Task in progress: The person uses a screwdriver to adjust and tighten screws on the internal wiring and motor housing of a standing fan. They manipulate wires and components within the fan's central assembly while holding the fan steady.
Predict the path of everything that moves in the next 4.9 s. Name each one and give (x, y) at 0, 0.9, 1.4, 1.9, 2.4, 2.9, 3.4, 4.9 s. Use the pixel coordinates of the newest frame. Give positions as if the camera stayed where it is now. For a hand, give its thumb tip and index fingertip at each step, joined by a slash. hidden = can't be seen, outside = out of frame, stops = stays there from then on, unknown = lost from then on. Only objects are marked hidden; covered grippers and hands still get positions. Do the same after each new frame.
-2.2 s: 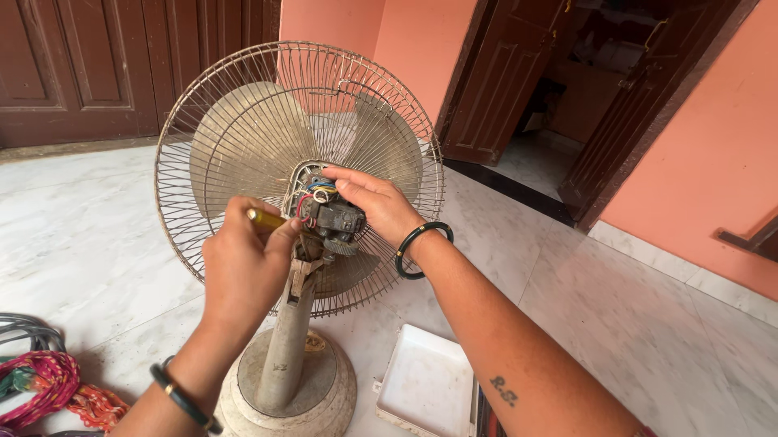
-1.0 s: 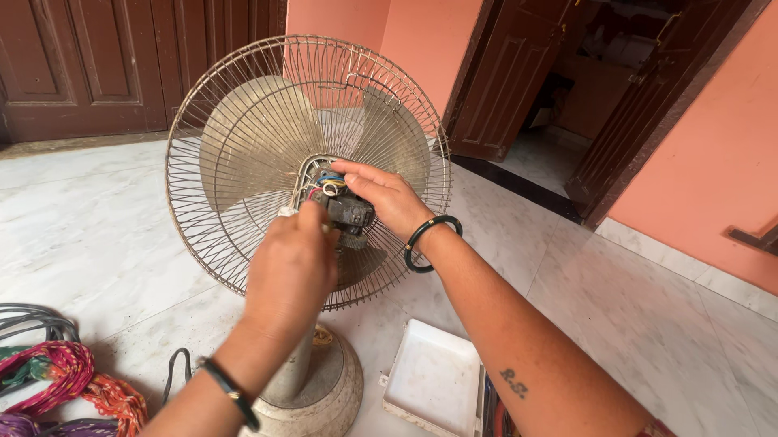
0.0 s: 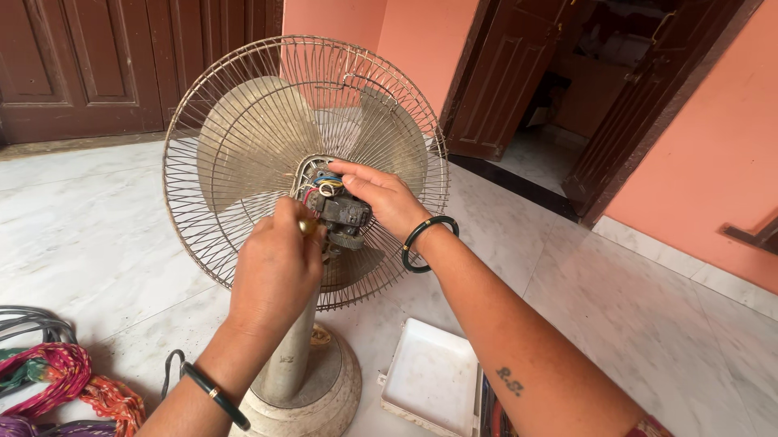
yellow-handled screwdriver: (309, 227) (304, 232) (314, 168) (324, 171) (249, 241) (263, 247) (263, 241) (247, 249)
left hand: (321, 225)/(301, 216) (319, 227)/(300, 218) (336, 176)/(308, 156) (347, 176)/(324, 160) (276, 230)/(251, 230) (281, 240)/(265, 237) (282, 235)/(264, 231) (266, 237)/(245, 237)
right hand: (348, 180)/(330, 169) (352, 177)/(332, 171) (367, 156)/(334, 164) (371, 153)/(335, 162) (367, 156)/(335, 163) (368, 158)/(338, 164) (367, 160)/(337, 165) (364, 164)/(339, 164)

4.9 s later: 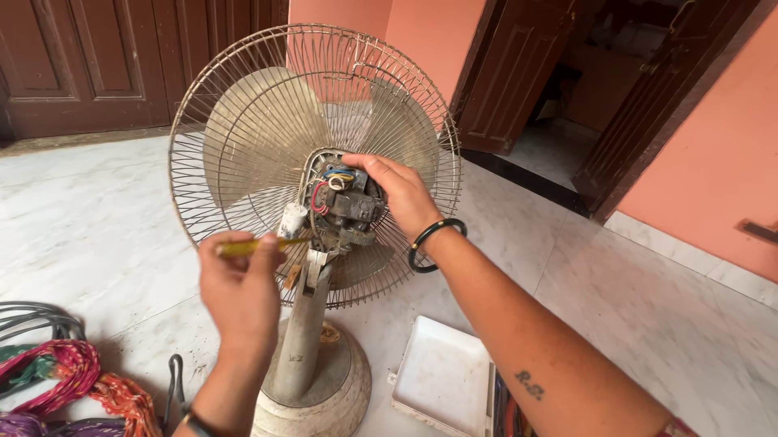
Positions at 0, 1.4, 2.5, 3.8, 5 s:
yellow-handled screwdriver: (252, 246) (270, 305) (290, 256) (270, 263) (261, 254)
left hand: (270, 234)/(249, 234) (291, 293)/(282, 287) (308, 255)/(290, 270) (295, 246)/(277, 268) (267, 229)/(271, 260)
right hand: (372, 159)/(346, 158) (388, 225)/(389, 221) (309, 311)/(328, 281) (310, 306)/(324, 278) (309, 306)/(318, 278)

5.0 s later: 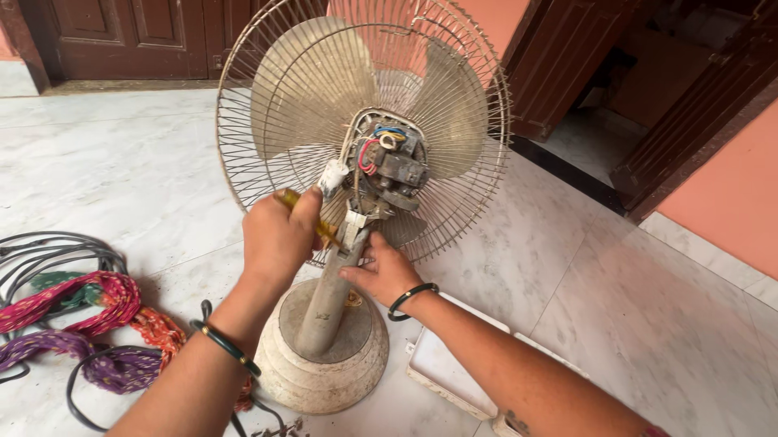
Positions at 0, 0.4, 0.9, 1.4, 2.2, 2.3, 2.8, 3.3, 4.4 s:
yellow-handled screwdriver: (306, 214) (307, 214) (317, 229) (319, 213) (310, 220) (293, 213) (301, 242) (323, 274) (348, 277)
left hand: (316, 188)/(315, 221) (331, 202)/(318, 227) (345, 224)/(330, 235) (345, 202)/(330, 229) (329, 199)/(323, 226) (303, 187)/(303, 216) (324, 238)/(312, 227) (341, 267)/(332, 250) (355, 279)/(366, 253)

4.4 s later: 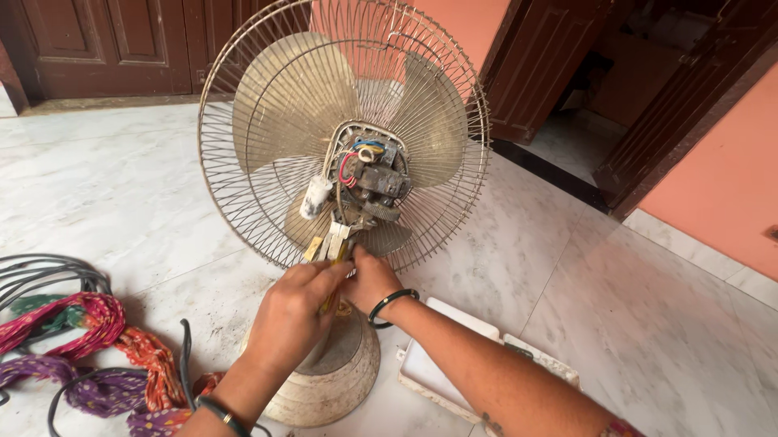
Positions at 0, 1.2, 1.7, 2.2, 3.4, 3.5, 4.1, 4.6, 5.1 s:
yellow-handled screwdriver: (331, 289) (337, 277) (336, 263) (331, 277) (327, 257) (325, 256) (317, 247) (292, 245) (287, 244)
left hand: (338, 290)/(348, 264) (345, 274)/(344, 255) (346, 262)/(348, 244) (340, 275)/(350, 254) (343, 246)/(342, 224) (339, 253)/(338, 237) (330, 241)/(331, 220) (310, 238)/(313, 223) (306, 227)/(302, 209)

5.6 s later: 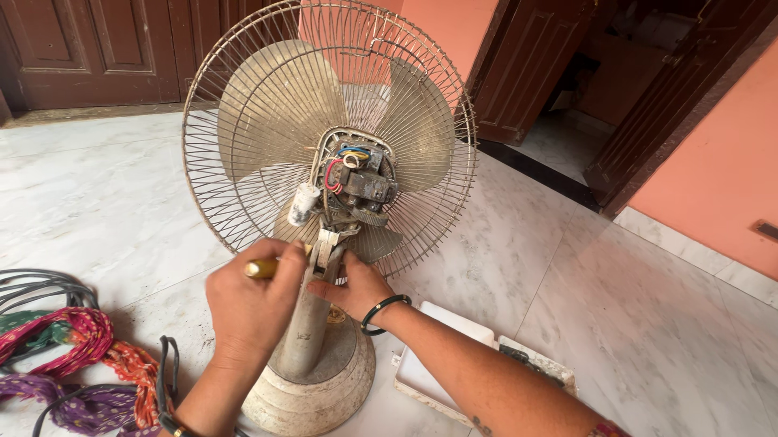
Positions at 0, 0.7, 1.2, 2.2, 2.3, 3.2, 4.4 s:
yellow-handled screwdriver: (263, 268) (298, 431) (291, 381) (269, 211) (266, 209) (331, 123) (358, 140)
left hand: (296, 245)/(294, 254) (285, 426)/(292, 421) outside/(279, 431) (280, 219)/(275, 215) (281, 215)/(274, 206) (329, 141)/(327, 124) (337, 152)/(355, 131)
right hand: (311, 288)/(332, 260) (318, 317)/(342, 272) (321, 318)/(345, 279) (365, 241)/(390, 227) (365, 233)/(402, 210) (394, 163)/(381, 148) (393, 164)/(377, 152)

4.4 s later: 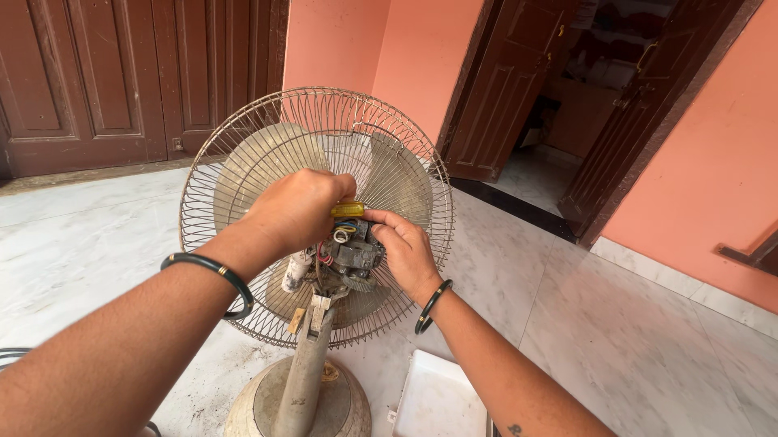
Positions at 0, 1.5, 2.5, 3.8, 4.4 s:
yellow-handled screwdriver: (345, 211) (322, 204) (301, 196) (323, 226) (344, 217)
left hand: (326, 224)/(342, 203) (333, 221)/(337, 216) (315, 210)/(320, 203) (336, 243)/(342, 216) (347, 227)/(360, 208)
right hand: (378, 228)/(363, 217) (351, 236)/(346, 230) (350, 238)/(346, 232) stops

